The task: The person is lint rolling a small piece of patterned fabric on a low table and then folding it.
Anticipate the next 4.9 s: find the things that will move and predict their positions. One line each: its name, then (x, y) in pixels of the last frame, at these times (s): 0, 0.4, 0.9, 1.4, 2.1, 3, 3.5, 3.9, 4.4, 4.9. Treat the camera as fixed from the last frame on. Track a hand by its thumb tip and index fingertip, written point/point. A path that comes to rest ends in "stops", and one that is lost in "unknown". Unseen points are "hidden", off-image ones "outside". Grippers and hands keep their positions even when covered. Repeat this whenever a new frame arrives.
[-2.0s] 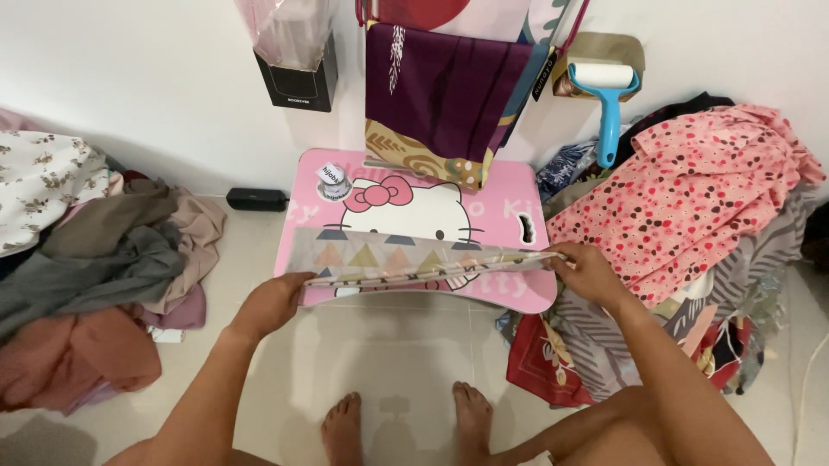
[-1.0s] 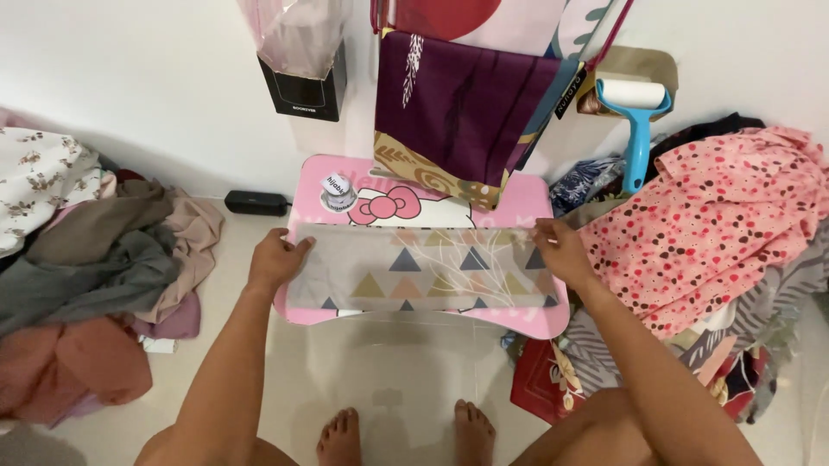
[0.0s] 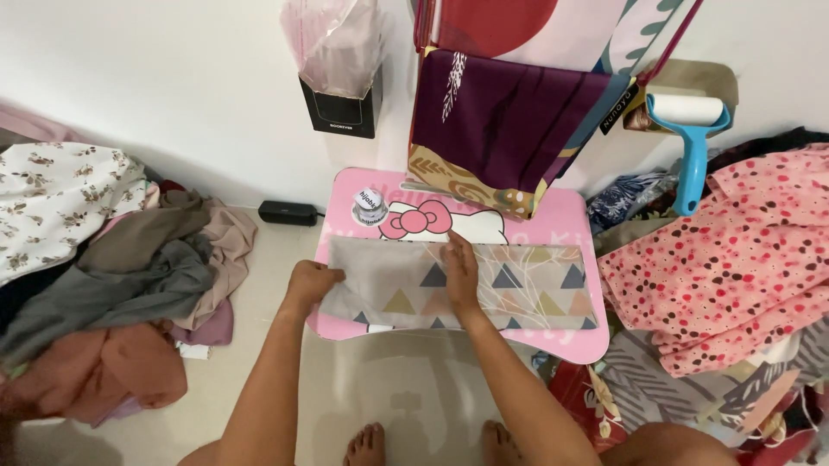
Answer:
grey triangle-patterned fabric: (453, 283) (436, 279) (469, 281) (501, 274) (488, 269) (485, 271) (475, 286) (474, 284) (509, 279) (504, 289)
left hand: (341, 277)/(336, 284) (344, 233)/(333, 226) (408, 222)/(403, 208) (508, 232)/(495, 216) (519, 355)/(523, 344) (426, 371)/(436, 322) (430, 365)/(433, 312) (422, 371)/(430, 315) (425, 362)/(440, 327) (428, 366)/(440, 333)
right hand: (451, 246)/(451, 232) (452, 237)/(448, 228) (458, 233)/(448, 227) (536, 220)/(489, 216) (517, 229)/(514, 232) (521, 229)/(513, 231) (396, 205)/(400, 207) (411, 196)/(419, 198) (564, 245)/(555, 246) (553, 294)/(573, 263)

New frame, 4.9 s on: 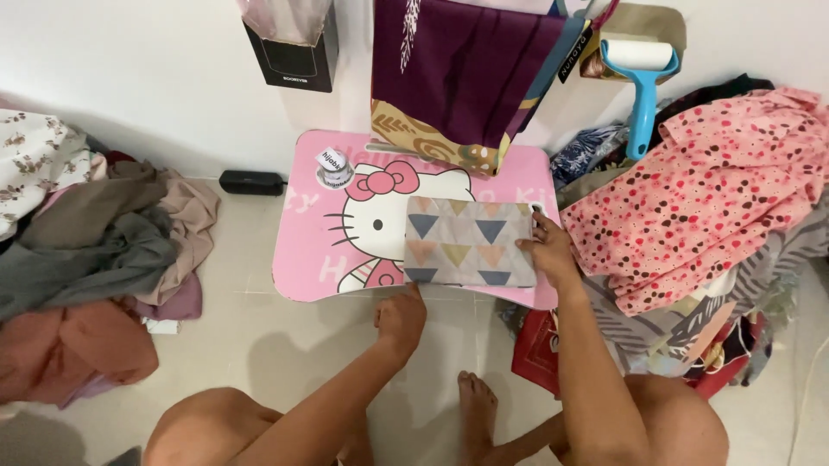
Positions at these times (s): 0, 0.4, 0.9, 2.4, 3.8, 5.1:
grey triangle-patterned fabric: (470, 242) (471, 244) (453, 239) (455, 220) (463, 220) (458, 230)
left hand: (399, 320)/(410, 289) (391, 324)/(408, 288) (416, 338)/(430, 297) (433, 278)/(428, 267) (449, 281)/(445, 264) (435, 280)/(432, 288)
right hand: (516, 243)/(535, 213) (519, 245)/(538, 218) (473, 224)/(484, 195) (454, 270)/(445, 232) (454, 249)/(462, 250) (448, 257)/(450, 226)

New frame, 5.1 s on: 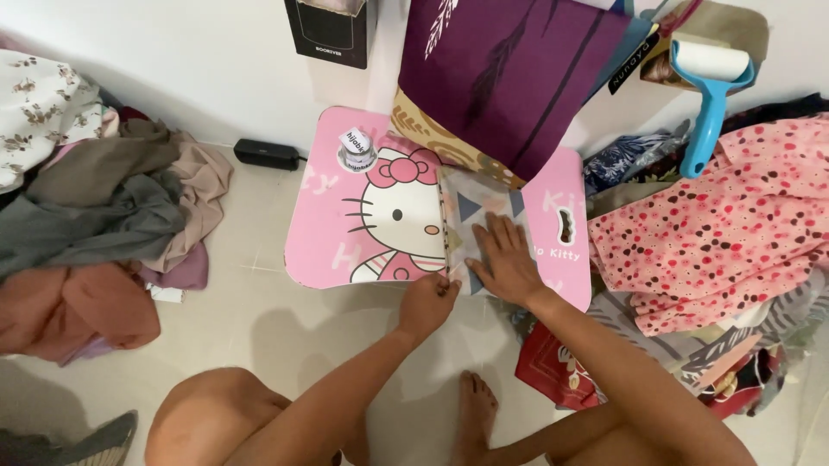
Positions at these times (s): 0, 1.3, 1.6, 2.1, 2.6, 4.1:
grey triangle-patterned fabric: (483, 233) (476, 234) (477, 231) (475, 223) stops
blue lint roller: (714, 93) (714, 93) (714, 93) (714, 93) (714, 93) (440, 194)
left hand: (453, 282)/(449, 290) (440, 277)/(426, 280) (430, 275)/(423, 273) (465, 316)/(459, 267) (458, 284)/(459, 266) (434, 333)/(462, 284)
right hand: (470, 260)/(476, 228) (527, 277)/(522, 240) (512, 301)/(501, 265) (505, 275)/(503, 250) (677, 150)/(670, 143) (443, 205)/(442, 202)

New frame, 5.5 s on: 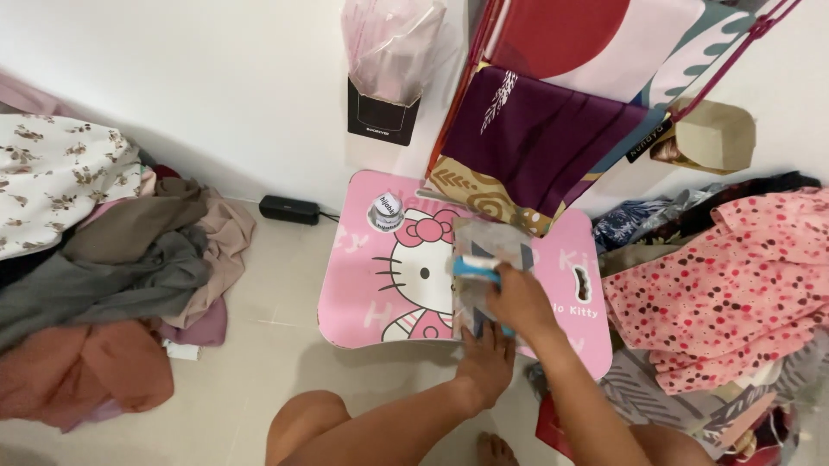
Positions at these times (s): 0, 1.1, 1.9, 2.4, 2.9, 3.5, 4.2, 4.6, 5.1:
grey triangle-patterned fabric: (494, 276) (497, 275) (506, 280) (507, 279) (504, 280) (508, 284) (500, 272) (494, 281) (494, 273)
blue lint roller: (484, 277) (516, 313) (531, 273) (524, 261) (527, 283) (568, 299) (468, 286) (467, 228) (471, 311)
left hand: (485, 391)/(511, 340) (502, 379)/(523, 339) (507, 379)/(536, 346) (509, 394)/(542, 351) (468, 348)/(468, 325) (478, 361)/(486, 337) (472, 380)/(488, 347) (473, 373)/(486, 340) (472, 377)/(481, 368)
right hand: (494, 286)/(493, 279) (524, 316)/(529, 317) (545, 280)/(544, 278) (535, 267)/(541, 268) (556, 294)/(540, 275) (594, 316)/(579, 297) (473, 297)/(478, 289) (473, 243)/(469, 227) (485, 318)/(484, 315)

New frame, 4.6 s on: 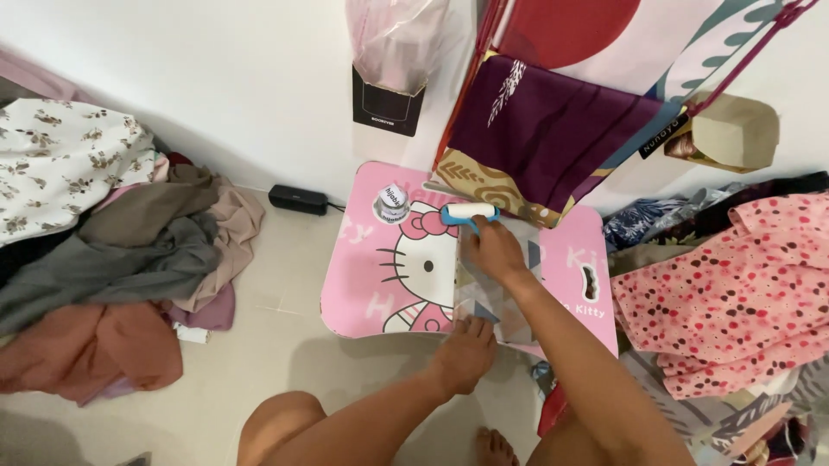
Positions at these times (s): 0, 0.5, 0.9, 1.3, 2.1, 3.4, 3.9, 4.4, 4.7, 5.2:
blue lint roller: (471, 221) (471, 304) (475, 225) (497, 271) (543, 309) (529, 260) (472, 286) (472, 223) (482, 300) (473, 231)
left hand: (472, 367)/(486, 335) (471, 371)/(480, 363) (474, 370)/(488, 345) (482, 383)/(503, 356) (480, 388)/(508, 360) (490, 375)/(511, 344) (477, 392)/(501, 357) (477, 392)/(496, 352) (479, 381)/(499, 357) (476, 390)/(497, 352)
right hand: (475, 237)/(473, 221) (484, 312)/(483, 310) (484, 236)/(482, 235) (522, 276)/(506, 257) (561, 317)/(548, 300) (537, 266)/(541, 266) (484, 296)/(487, 299) (479, 231)/(484, 230) (484, 305)/(491, 312) (478, 239)/(483, 246)

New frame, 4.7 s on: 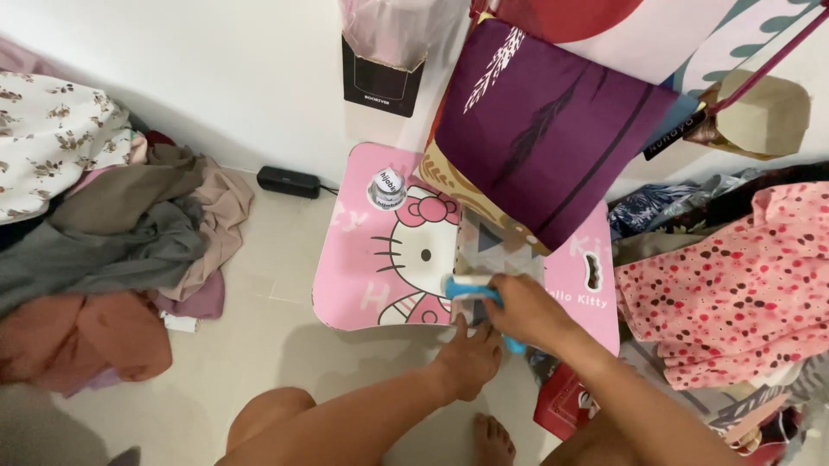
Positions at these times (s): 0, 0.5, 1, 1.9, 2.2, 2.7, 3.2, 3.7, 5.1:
blue lint roller: (482, 294) (473, 219) (495, 256) (497, 283) (533, 291) (518, 292) (508, 222) (466, 263) (482, 217)
left hand: (477, 374)/(497, 349) (475, 384)/(496, 345) (459, 385)/(471, 357) (484, 380)/(504, 361) (491, 330)/(498, 319) (482, 344)/(479, 351) (482, 342)/(489, 339) (481, 354)/(493, 334) (484, 356)/(493, 338)
right hand: (485, 300)/(491, 306) (478, 228)/(483, 235) (520, 267)/(506, 245) (517, 293)/(505, 276) (556, 303)/(549, 290) (530, 308)/(531, 302) (516, 232)/(520, 239) (478, 274)/(483, 283) (489, 232)/(495, 236)

